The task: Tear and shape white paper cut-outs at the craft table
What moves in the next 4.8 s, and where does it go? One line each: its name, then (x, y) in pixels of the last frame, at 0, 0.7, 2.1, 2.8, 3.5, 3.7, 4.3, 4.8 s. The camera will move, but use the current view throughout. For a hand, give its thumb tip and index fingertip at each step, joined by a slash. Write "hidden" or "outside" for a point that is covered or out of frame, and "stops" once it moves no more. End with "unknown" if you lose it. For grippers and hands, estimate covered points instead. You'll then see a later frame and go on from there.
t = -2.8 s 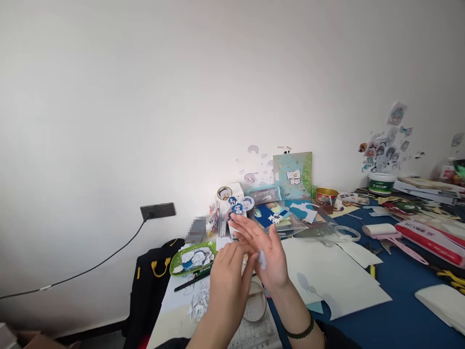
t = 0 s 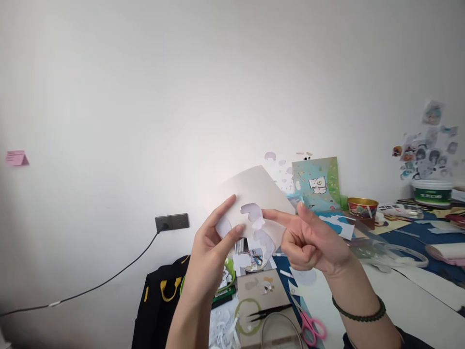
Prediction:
white paper sheet with lilac shapes: (254, 202) (246, 200) (244, 200) (247, 203) (253, 204) stops
small lilac paper cut-out: (252, 213) (247, 219) (243, 223) (246, 221) (259, 232) (259, 228) stops
left hand: (243, 224)/(234, 198) (249, 229)/(232, 193) (249, 226)/(231, 195) (252, 225)/(233, 195) (266, 231)/(246, 196) (267, 231)/(247, 197) stops
right hand: (295, 201)/(251, 219) (288, 211)/(246, 225) (270, 229)/(243, 220) (247, 269)/(249, 217) (269, 228)/(271, 235) (270, 226)/(270, 234) (272, 227)/(274, 236) (272, 229)/(274, 237)

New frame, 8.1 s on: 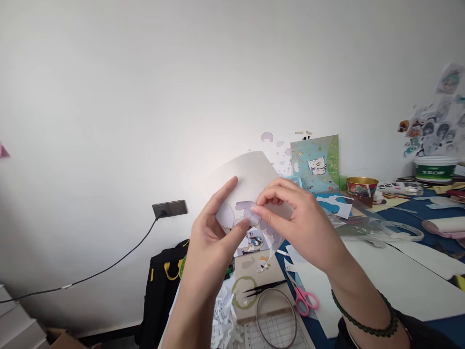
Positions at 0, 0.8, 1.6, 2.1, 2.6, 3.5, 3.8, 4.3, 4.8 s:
white paper sheet with lilac shapes: (247, 185) (247, 185) (246, 186) (255, 196) (232, 186) (240, 166) (240, 158) (243, 170) (239, 183)
small lilac paper cut-out: (246, 208) (246, 209) (244, 207) (257, 221) (227, 202) (229, 201) (239, 198) (245, 197) (247, 207)
left hand: (255, 213)/(236, 180) (255, 213)/(236, 180) (251, 209)/(234, 180) (263, 223)/(256, 186) (232, 198)/(222, 184) (226, 197)/(164, 189) (227, 198)/(206, 182) (216, 195)/(216, 195) (233, 210)/(225, 195)
right hand: (256, 207)/(260, 215) (255, 206)/(261, 215) (252, 205)/(262, 181) (247, 206)/(273, 154) (275, 187)/(275, 181) (245, 207)/(241, 207) (258, 193)/(255, 199) (263, 190)/(263, 199) (267, 191)/(270, 204)

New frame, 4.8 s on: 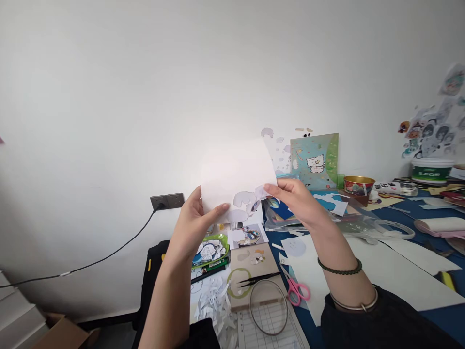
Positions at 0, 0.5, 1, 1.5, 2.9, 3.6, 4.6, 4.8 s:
white paper sheet with lilac shapes: (237, 176) (220, 160) (217, 168) (215, 173) (217, 172) (201, 175) (207, 159) (220, 164)
small lilac paper cut-out: (244, 201) (240, 198) (234, 196) (229, 196) (232, 194) (221, 184) (234, 189) (239, 194)
left hand: (230, 203)/(223, 188) (235, 195)/(213, 182) (229, 194)/(208, 179) (223, 195)/(204, 181) (226, 194)/(207, 181) (215, 190)/(194, 180) (228, 192)/(211, 181) (235, 194)/(216, 181)
right hand: (265, 186)/(267, 199) (239, 199)/(239, 203) (239, 201)/(240, 204) (255, 193)/(249, 190) (235, 201)/(235, 207) (238, 196)/(242, 190) (246, 190)/(242, 193) (245, 193)/(247, 202)

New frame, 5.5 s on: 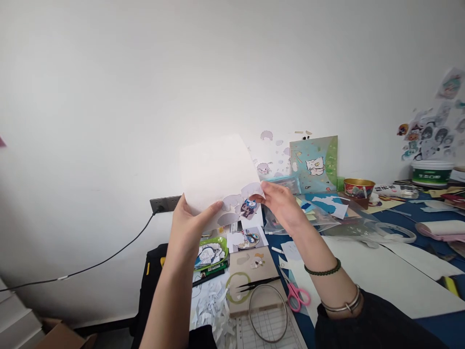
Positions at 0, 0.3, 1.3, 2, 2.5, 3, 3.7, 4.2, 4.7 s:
white paper sheet with lilac shapes: (218, 175) (219, 181) (223, 180) (221, 182) (220, 189) (216, 186) (240, 173) (240, 173) (240, 177)
small lilac paper cut-out: (232, 203) (229, 207) (230, 213) (231, 211) (230, 213) (231, 206) (239, 191) (234, 192) (234, 193)
left hand: (223, 199)/(209, 188) (221, 203)/(208, 191) (224, 206)/(212, 191) (222, 206)/(209, 190) (224, 208)/(212, 189) (216, 205)/(208, 178) (240, 198)/(238, 192) (231, 197)/(223, 180) (236, 199)/(222, 178)
right hand: (259, 184)/(252, 190) (266, 177)/(253, 190) (237, 205)/(239, 213) (239, 199)/(238, 215) (240, 206)/(229, 200) (236, 207)/(237, 202) (245, 193)/(248, 200) (243, 198)/(245, 204) (241, 201)/(244, 193)

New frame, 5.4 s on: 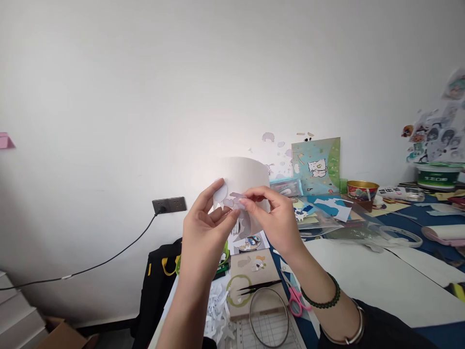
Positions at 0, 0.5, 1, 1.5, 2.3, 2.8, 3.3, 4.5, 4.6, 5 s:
white paper sheet with lilac shapes: (243, 181) (243, 182) (242, 183) (244, 182) (244, 182) (246, 181) (248, 191) (264, 219) (265, 221) (273, 232)
small lilac paper cut-out: (234, 201) (233, 200) (237, 198) (235, 198) (238, 197) (236, 195) (242, 202) (251, 215) (254, 218) (257, 223)
left hand: (241, 205)/(223, 181) (243, 206)/(223, 180) (245, 207)/(226, 181) (243, 206)/(226, 181) (246, 206)/(227, 181) (245, 204)/(226, 180) (249, 209)/(235, 185) (253, 211)/(234, 183) (256, 213)/(240, 186) (246, 207)/(245, 191)
right hand: (243, 200)/(242, 200) (242, 205)/(239, 202) (243, 204)/(242, 201) (242, 205)/(241, 202) (244, 204)/(244, 200) (243, 203)/(243, 198) (250, 197)/(251, 199) (258, 200)/(265, 195) (258, 207)/(268, 197) (257, 207)/(267, 197)

